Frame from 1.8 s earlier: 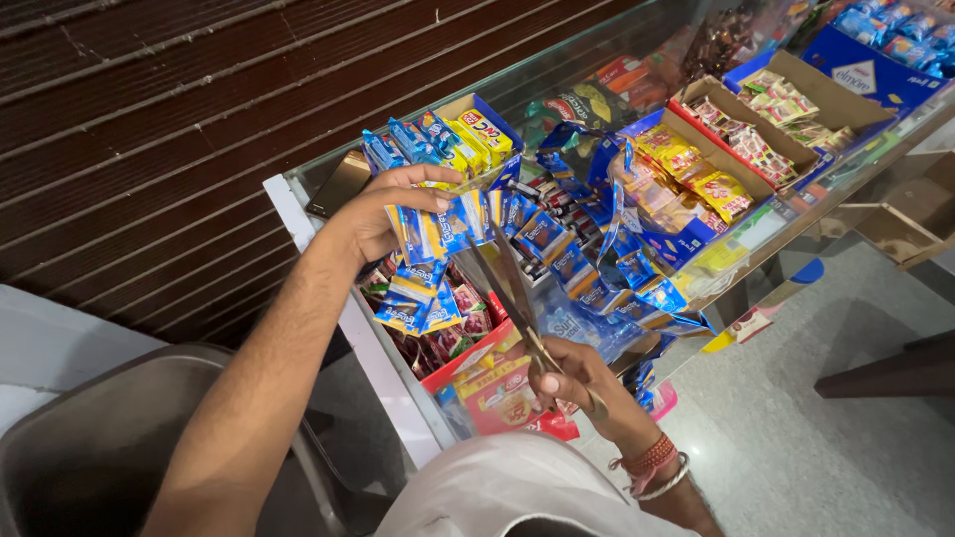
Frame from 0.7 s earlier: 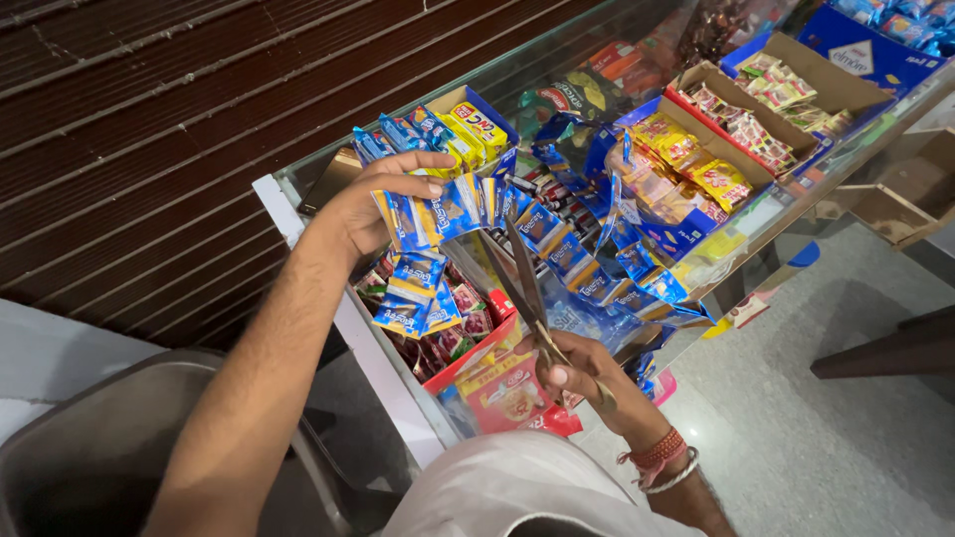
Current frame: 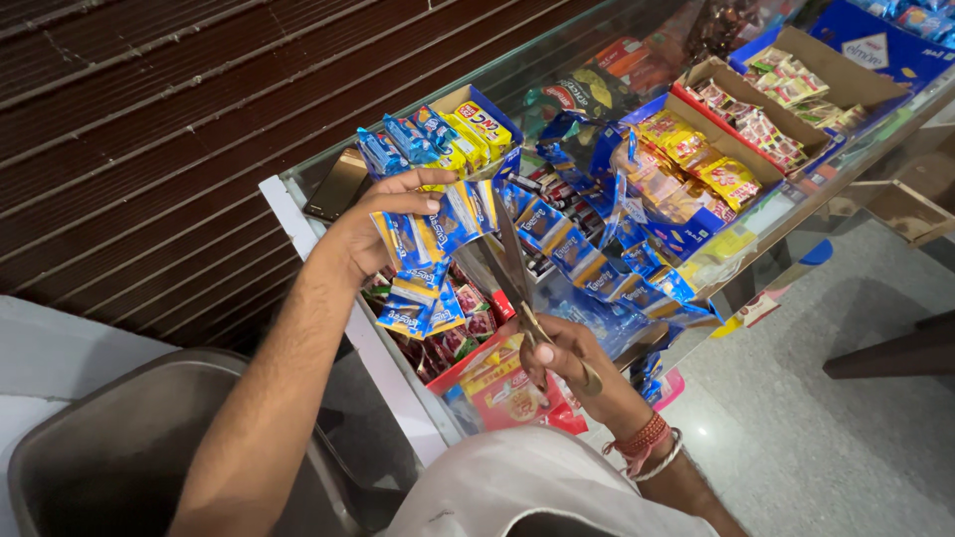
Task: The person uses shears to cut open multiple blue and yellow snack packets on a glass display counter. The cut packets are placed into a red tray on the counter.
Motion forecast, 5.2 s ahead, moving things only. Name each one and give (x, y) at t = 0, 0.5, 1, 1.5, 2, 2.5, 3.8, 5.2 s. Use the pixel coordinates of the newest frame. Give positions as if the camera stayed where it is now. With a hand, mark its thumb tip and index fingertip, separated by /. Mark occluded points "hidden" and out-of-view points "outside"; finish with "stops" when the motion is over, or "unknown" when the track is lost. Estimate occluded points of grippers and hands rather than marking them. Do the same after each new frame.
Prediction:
large metal shears with brass handles: (525, 306) (518, 298) (511, 305) (508, 304) (506, 306) (504, 308) (520, 306) (532, 307)
long strip of blue and yellow snack packets: (579, 258) (575, 268) (572, 272) (569, 274) (567, 272) (563, 270) (592, 299) (592, 299)
blue and yellow snack packet pair: hidden hidden hidden hidden hidden hidden (419, 274) (405, 305)
left hand: (433, 209)/(455, 178) (438, 224)/(454, 190) (443, 236)/(457, 202) (443, 240)/(458, 205) (441, 241)/(456, 208) (441, 240)/(455, 209) (427, 245)/(439, 217) (418, 324)/(419, 280)
right hand: (542, 350)/(504, 337) (528, 340)/(497, 331) (508, 342)/(493, 331) (506, 345)/(491, 334) (505, 346)/(491, 337) (503, 346)/(490, 341) (512, 346)/(503, 337) (523, 346)/(512, 333)

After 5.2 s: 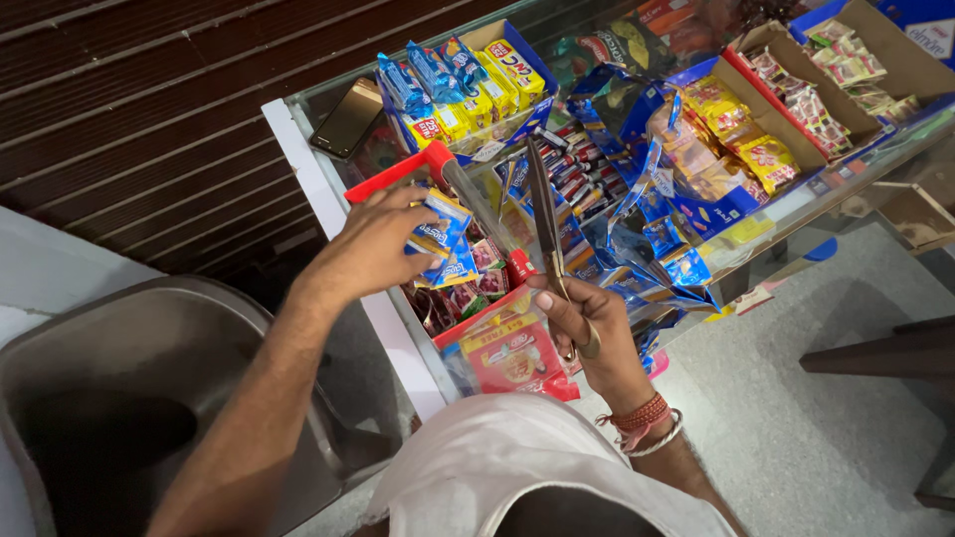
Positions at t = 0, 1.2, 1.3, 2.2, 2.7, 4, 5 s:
large metal shears with brass handles: (555, 261) (588, 253) (589, 252) (586, 254) (581, 249) (530, 269) (551, 266)
long strip of blue and yellow snack packets: (624, 261) (624, 261) (630, 246) (625, 252) (619, 237) (609, 214) (595, 248)
blue and yellow snack packet pair: (442, 236) (490, 212) stops
left hand: (432, 268)/(436, 222) (518, 183)/(502, 140) (510, 181)/(499, 150) (430, 78)/(422, 52) (390, 93)/(395, 73) (397, 116)/(368, 87) (424, 130)/(400, 103)
right hand: (541, 300)/(529, 287) (571, 286)/(557, 278) (574, 288)/(558, 278) (570, 291)/(555, 277) (568, 291)/(552, 281) (527, 323)/(510, 307) (550, 310)/(523, 305)

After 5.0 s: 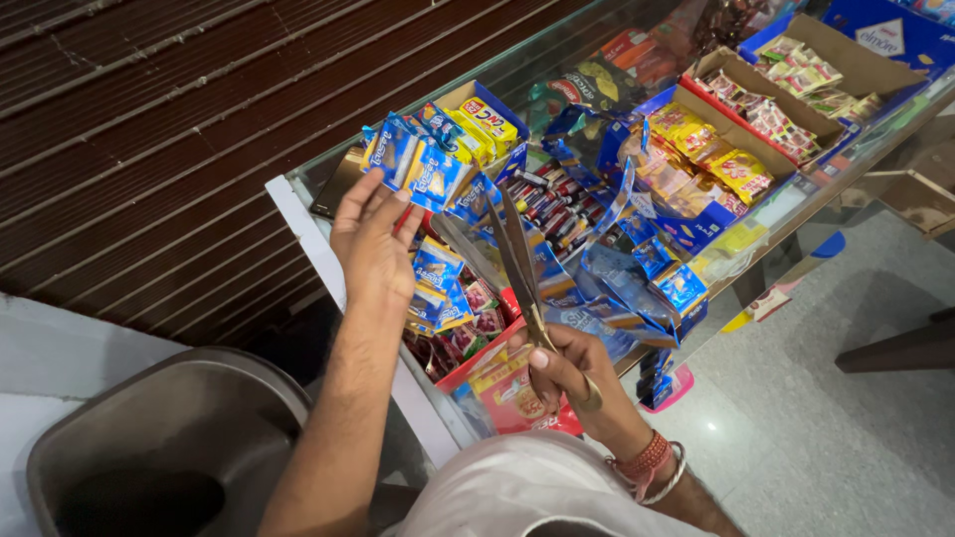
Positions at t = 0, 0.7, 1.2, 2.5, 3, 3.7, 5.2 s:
large metal shears with brass handles: (533, 309) (529, 313) (514, 315) (514, 309) (508, 296) (493, 296) (491, 257)
long strip of blue and yellow snack packets: (564, 291) (562, 293) (564, 256) (582, 252) (589, 245) (593, 244) (605, 252)
left hand: (402, 196)/(378, 174) (417, 206)/(391, 165) (419, 203)/(385, 160) (456, 204)/(415, 158) (457, 205)/(417, 164) (456, 205)/(430, 165) (449, 236)/(450, 196)
right hand: (536, 352)/(512, 349) (534, 353)/(512, 352) (522, 361)/(500, 359) (522, 344)/(493, 347) (514, 327)/(483, 335) (485, 335)/(466, 332) (476, 274)/(451, 291)

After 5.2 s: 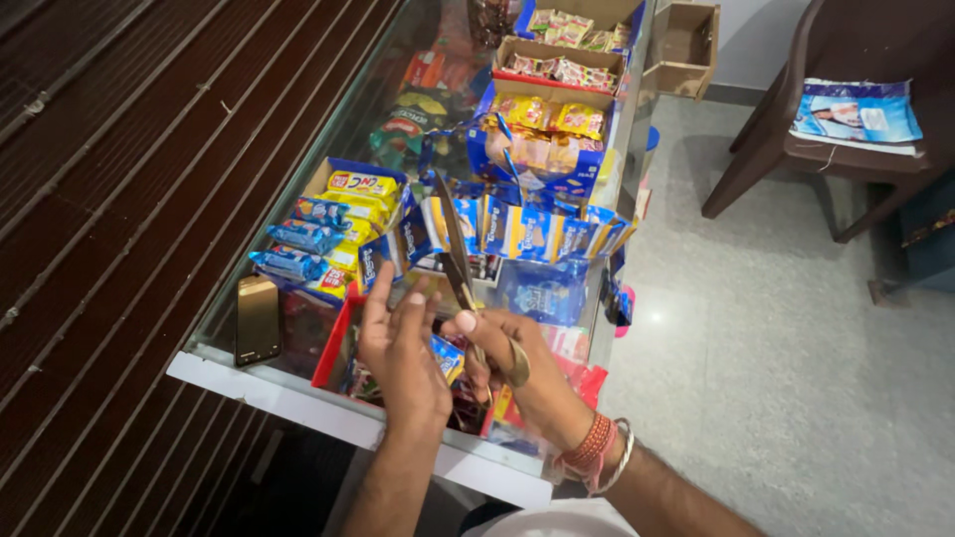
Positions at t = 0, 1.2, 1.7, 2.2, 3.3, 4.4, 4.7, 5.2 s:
large metal shears with brass handles: (467, 292) (492, 292) (500, 282) (496, 273) (491, 278) (501, 293) stops
long strip of blue and yellow snack packets: (552, 236) (562, 234) (577, 235) (574, 231) (555, 234) (571, 242) stops
left hand: (416, 298)/(390, 265) (425, 311)/(399, 281) (445, 309)/(415, 280) (446, 301)/(422, 270) stops
right hand: (468, 313)/(448, 343) (501, 310)/(481, 344) (511, 299)/(487, 333) (504, 288)/(486, 317) (496, 293)/(481, 319) (501, 312)/(510, 338) stops

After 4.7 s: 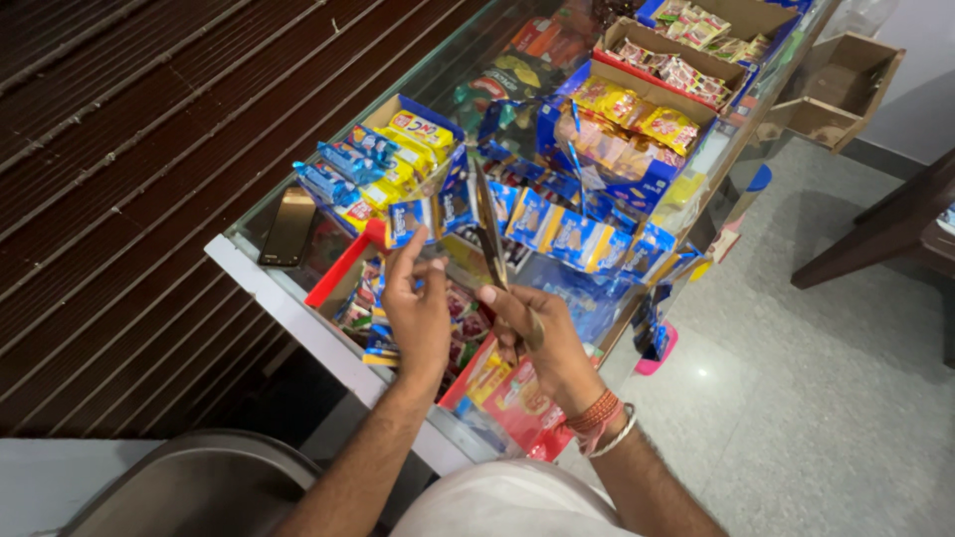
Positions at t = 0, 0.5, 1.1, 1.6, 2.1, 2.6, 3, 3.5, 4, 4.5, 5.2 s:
large metal shears with brass handles: (498, 272) (498, 275) (494, 277) (501, 274) (514, 265) (509, 265) (523, 257) (574, 259) (588, 263) (582, 271) (577, 310)
long strip of blue and yellow snack packets: (589, 242) (587, 244) (580, 245) (594, 269) (594, 269) (594, 269) (594, 269) (594, 269) (631, 267) (620, 246) (651, 182)
blue and yellow snack packet pair: hidden hidden hidden (420, 224) (355, 203) (391, 316) (412, 315) (415, 324) stops
left hand: (440, 263)/(426, 231) (439, 262)/(425, 230) (435, 266)/(420, 233) (432, 265)/(415, 232) (346, 234)/(352, 213) (390, 300)/(388, 289) (419, 320)/(404, 298) (475, 233)/(463, 205) (510, 224)/(511, 208) (498, 177)/(492, 178) (476, 115)/(483, 126)
right hand: (489, 291)/(494, 322) (485, 293)/(490, 323) (481, 298)/(479, 322) (486, 294)/(490, 319) (497, 286)/(502, 307) (493, 287)/(496, 311) (504, 283)/(502, 298) (554, 279)/(543, 294) (564, 282)/(569, 317) (565, 301)/(548, 304) (563, 358)/(541, 338)

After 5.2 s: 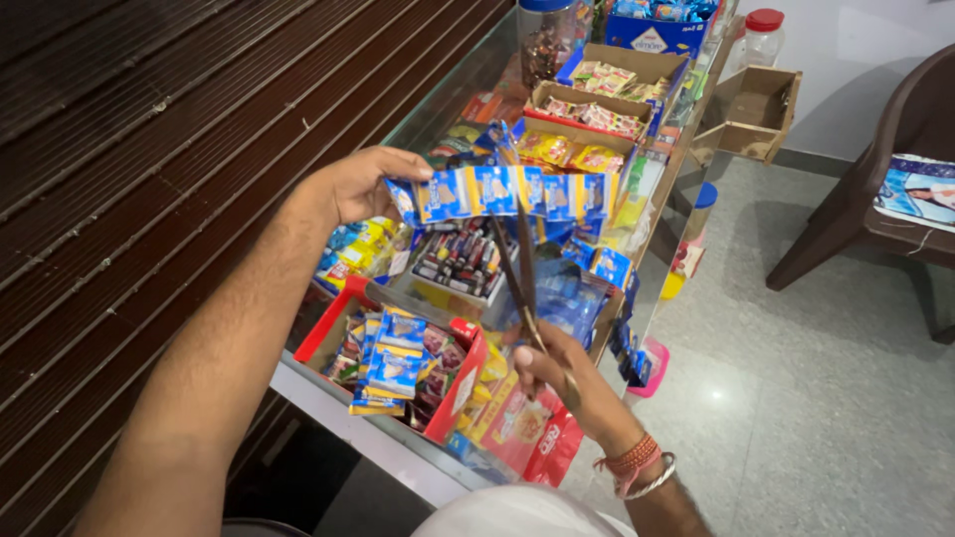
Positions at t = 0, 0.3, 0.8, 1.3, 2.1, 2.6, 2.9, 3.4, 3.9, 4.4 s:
long strip of blue and yellow snack packets: (567, 197) (567, 189) (583, 211) (576, 223) (569, 233) (568, 234) (570, 233) (567, 229) (562, 228) (566, 247)
left hand: (424, 170)/(432, 178) (422, 164)/(429, 171) (466, 203)/(469, 209) (473, 213)/(477, 221) (471, 216)/(476, 222) (473, 217)/(478, 223) (474, 217)/(477, 224) (470, 216)/(475, 222) stops
right hand: (520, 352)/(505, 344) (515, 358)/(506, 352) (520, 333)/(510, 335) (525, 329)/(511, 331) (526, 333)/(506, 334) (522, 331)/(510, 333) (525, 329)/(511, 332) (520, 332)/(512, 331) (516, 331)/(509, 328) (510, 337)/(503, 331)

